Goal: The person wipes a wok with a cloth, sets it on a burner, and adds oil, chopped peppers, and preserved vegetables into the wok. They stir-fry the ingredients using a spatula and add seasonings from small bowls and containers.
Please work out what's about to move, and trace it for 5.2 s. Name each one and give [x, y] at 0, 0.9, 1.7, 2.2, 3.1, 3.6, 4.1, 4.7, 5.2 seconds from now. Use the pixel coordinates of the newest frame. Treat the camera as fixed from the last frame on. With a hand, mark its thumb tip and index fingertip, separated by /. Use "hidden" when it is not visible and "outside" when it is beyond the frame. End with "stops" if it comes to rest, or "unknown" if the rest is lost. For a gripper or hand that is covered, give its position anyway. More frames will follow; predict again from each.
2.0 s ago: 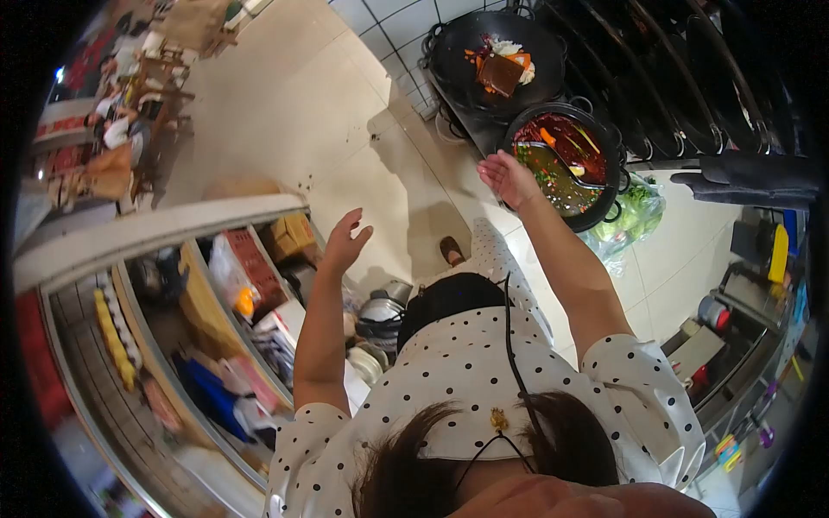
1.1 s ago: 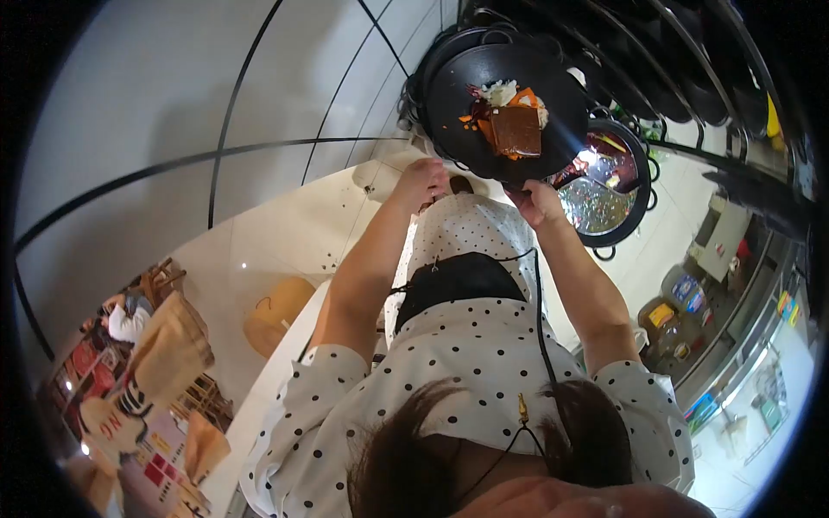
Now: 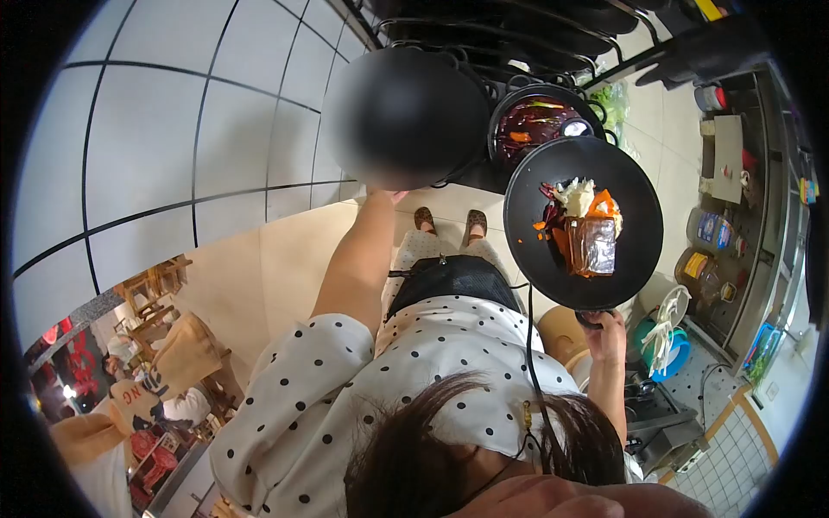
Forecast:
empty black wok: [412, 119] [370, 273] [413, 294] [692, 267] [796, 284] hidden hidden hidden hidden
black wok with hot pot base ingredients: [583, 223] [472, 120] [427, 113] [427, 113] hidden hidden hidden hidden hidden
left hand: [391, 174]/[395, 174] [368, 365]/[357, 361] [382, 387]/[376, 378] [659, 312]/[665, 304] [796, 250]/[793, 241] [799, 256]/[798, 257] [801, 249]/[799, 253] [803, 231]/[801, 234] unknown
right hand: [595, 318]/[595, 306] [511, 194]/[507, 183] [497, 192]/[476, 204] [744, 279]/[737, 256] [798, 311]/[796, 310] unknown

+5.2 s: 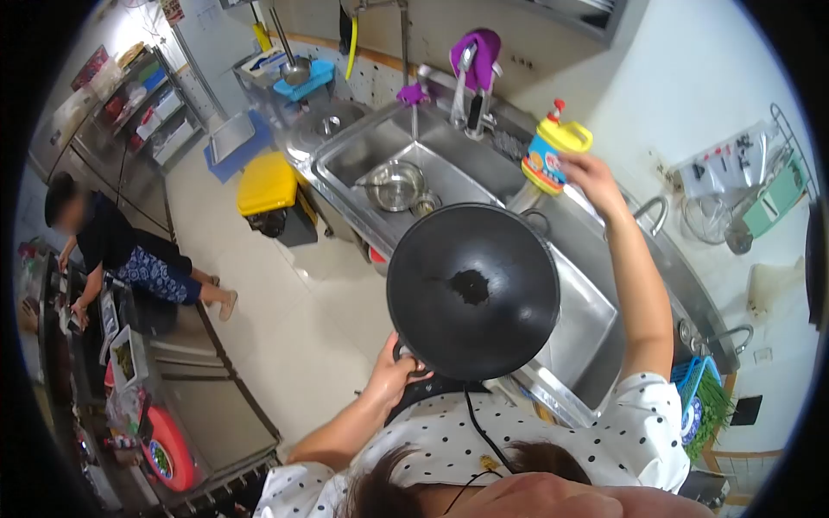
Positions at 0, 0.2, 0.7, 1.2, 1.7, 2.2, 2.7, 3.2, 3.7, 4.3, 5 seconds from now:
empty black wok: [473, 291] [415, 260] [377, 248] [386, 249] [390, 244] [393, 247] [391, 248] [394, 233] [399, 230] [396, 230] [538, 297]
purple cloth: [475, 57] [475, 56] [477, 68] [362, 270] [355, 284] [365, 287] [403, 270] [438, 259] [527, 56] [460, 45] [558, 85]
left hand: [421, 363]/[409, 326] [371, 341]/[365, 303] [339, 308]/[339, 283] [349, 303]/[345, 276] [351, 306]/[348, 280] [351, 312]/[347, 287] [353, 311]/[349, 289] [366, 295]/[357, 271] [365, 294]/[357, 271] [360, 295]/[355, 269] [458, 315]/[473, 279]
right hand: [566, 168]/[560, 161] [488, 59]/[496, 38] [484, 60]/[484, 49] [364, 259]/[357, 250] [364, 287]/[357, 277] [377, 291]/[364, 278] [406, 267]/[391, 254] [425, 252]/[427, 255] [525, 31]/[529, 33] [445, 30]/[440, 20] [531, 368]/[528, 349]

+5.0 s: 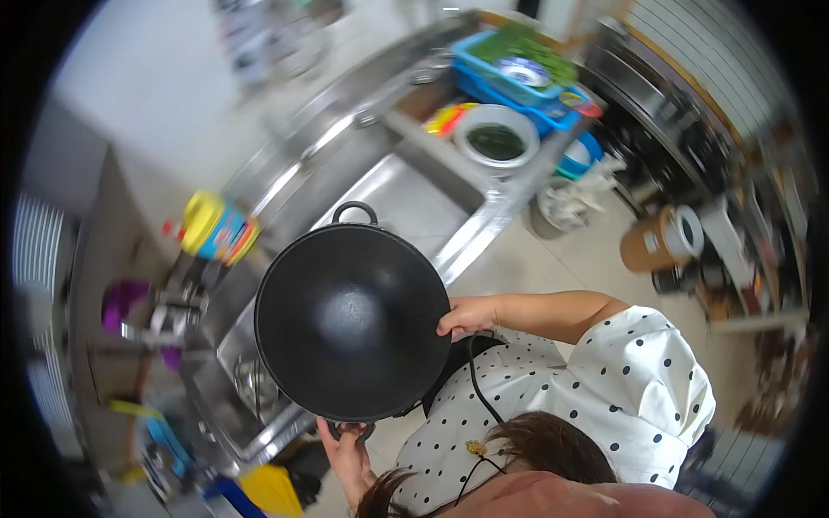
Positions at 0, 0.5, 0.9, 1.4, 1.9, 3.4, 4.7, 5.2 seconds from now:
empty black wok: [352, 322] [491, 193] [619, 157] [681, 149] [691, 136] [689, 132] stops
steel pot of dark chili sauce: hidden hidden [673, 97] [673, 97] [673, 97] [673, 97] [667, 110] [656, 105]
steel bowl of chopped red peppers: hidden hidden hidden [680, 87] [680, 87] [680, 87] [664, 74] [655, 66]
steel cup of green vegetable pieces: hidden hidden [649, 76] [649, 76] [649, 76] [625, 64] [644, 54] [644, 54]
left hand: [354, 431]/[323, 401] [386, 219]/[379, 204] [475, 146]/[475, 145] [587, 104]/[587, 106] [620, 35]/[617, 33] [619, 54]/[624, 56] [667, 85]/[664, 82] [659, 78]/[656, 75]
right hand: [441, 333]/[421, 326] [522, 253]/[520, 238] [621, 203]/[621, 192] [685, 178]/[684, 175] [693, 158]/[693, 159] [692, 152]/[692, 159] stops

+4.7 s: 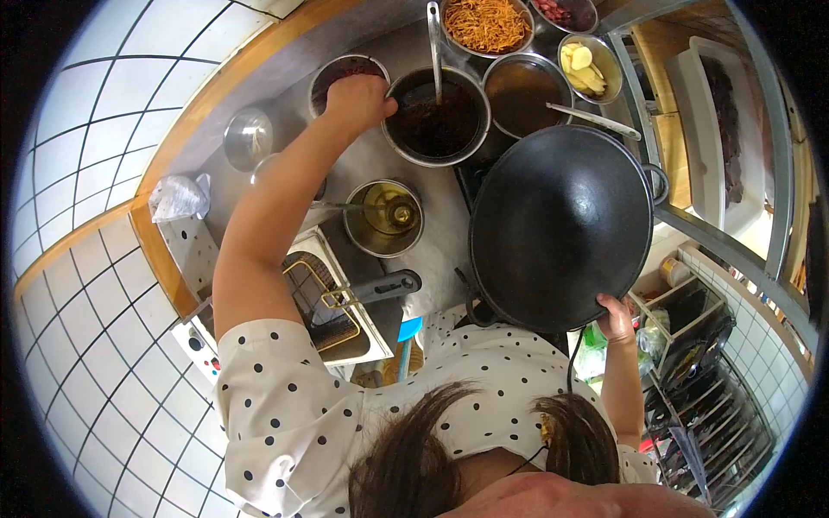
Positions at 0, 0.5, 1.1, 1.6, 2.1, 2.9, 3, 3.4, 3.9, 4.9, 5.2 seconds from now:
steel pot of dark chili sauce: [435, 117] [401, 114] [355, 122] [344, 115] stops
steel pot of orange shreds: [486, 23] [486, 23] [486, 23] [490, 19] [428, 40] [401, 39] [388, 38] [417, 56] [404, 47] stops
steel bowl of chopped red peppers: [347, 80] [313, 93] [293, 107] [279, 119] stops
steel pot of brown sauce: [526, 96] [526, 96] [526, 96] [526, 96] [513, 89] [498, 55] [485, 46] [496, 43] stops
left hand: [389, 104]/[375, 100] [358, 112]/[343, 107] [349, 109]/[326, 98] [510, 64]/[482, 47] [484, 68]/[454, 68] [470, 47]/[449, 43] [438, 36]/[425, 35] [477, 53]/[445, 40] [550, 464]/[558, 465] [503, 287]/[506, 273] [479, 289]/[480, 279]
right hand: [601, 298]/[598, 277] [602, 296]/[601, 276] [601, 296]/[596, 275] [603, 297]/[597, 273] [600, 295]/[596, 273] [602, 294]/[595, 274] [604, 294]/[596, 273] [625, 305]/[602, 289] [612, 248]/[610, 255] [608, 253]/[609, 248] [597, 260]/[598, 257]

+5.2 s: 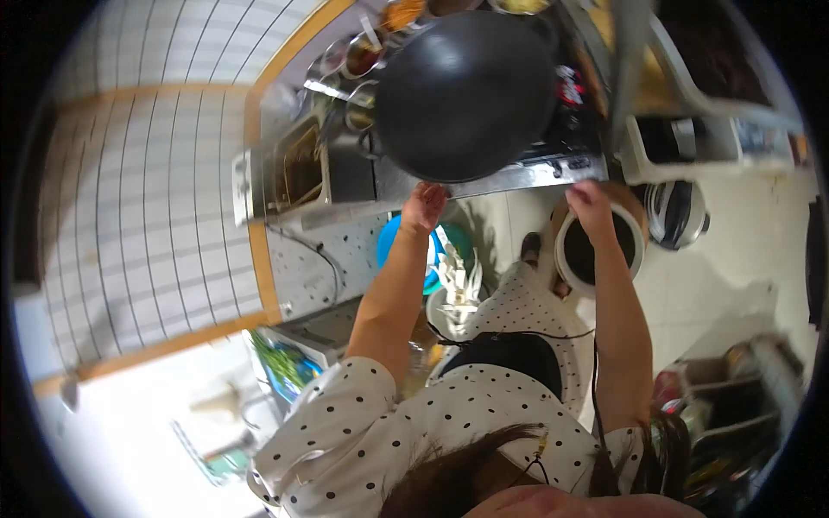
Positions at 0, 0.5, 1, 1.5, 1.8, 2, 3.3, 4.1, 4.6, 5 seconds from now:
steel oil pot: [364, 106] [360, 108] [368, 133] [379, 226] [379, 302] [356, 315] [360, 103] [363, 73] [348, 66] [338, 51]
long steel ladle: [332, 92] [332, 92] [332, 92] [332, 92] [332, 92] [332, 92] [505, 75] [550, 132] [543, 137] [555, 136]
left hand: [421, 181]/[431, 178] [364, 128]/[368, 132] [375, 150]/[370, 157] [386, 241]/[380, 247] [386, 309]/[380, 317] [362, 317]/[355, 325] [332, 89]/[319, 90] [337, 62]/[322, 60] [318, 55]/[303, 54] [302, 42]/[291, 39]
right hand: [567, 193]/[571, 193] [606, 277]/[606, 271] [589, 264]/[593, 255] [536, 266]/[538, 258] [408, 265]/[410, 246] [346, 263]/[349, 243] [429, 188]/[392, 152] [527, 219]/[525, 190] [521, 225]/[519, 194] [529, 228]/[530, 197]

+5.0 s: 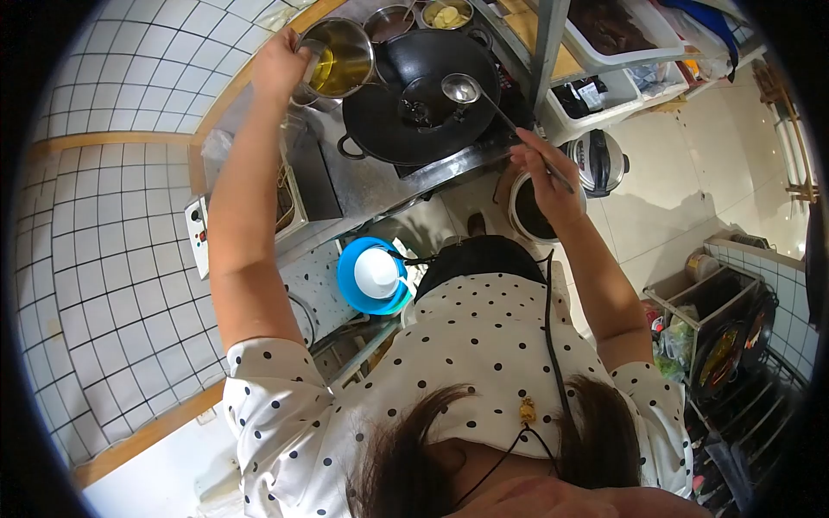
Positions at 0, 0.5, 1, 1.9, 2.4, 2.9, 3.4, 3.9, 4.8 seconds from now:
steel oil pot: [334, 60] [334, 46] [332, 44] [327, 41] [324, 37] [325, 32] [326, 91] [332, 230] [325, 133]
long steel ladle: [500, 114] [511, 107] [509, 108] [511, 107] [511, 106] [511, 103] [500, 61] [394, 212] [326, 134]
left hand: [305, 50]/[293, 48] [303, 37]/[289, 35] [306, 35]/[294, 27] [303, 33]/[291, 24] [290, 25]/[280, 22] [293, 20]/[284, 15] [304, 105]/[294, 115] [323, 256]/[318, 264] [362, 168]/[360, 168]
right hand: [528, 152]/[521, 134] [538, 149]/[533, 129] [534, 151]/[529, 131] [536, 152]/[530, 133] [537, 153]/[530, 132] [537, 155]/[530, 134] [539, 92]/[505, 76] [351, 231]/[350, 228] [559, 294]/[566, 273]

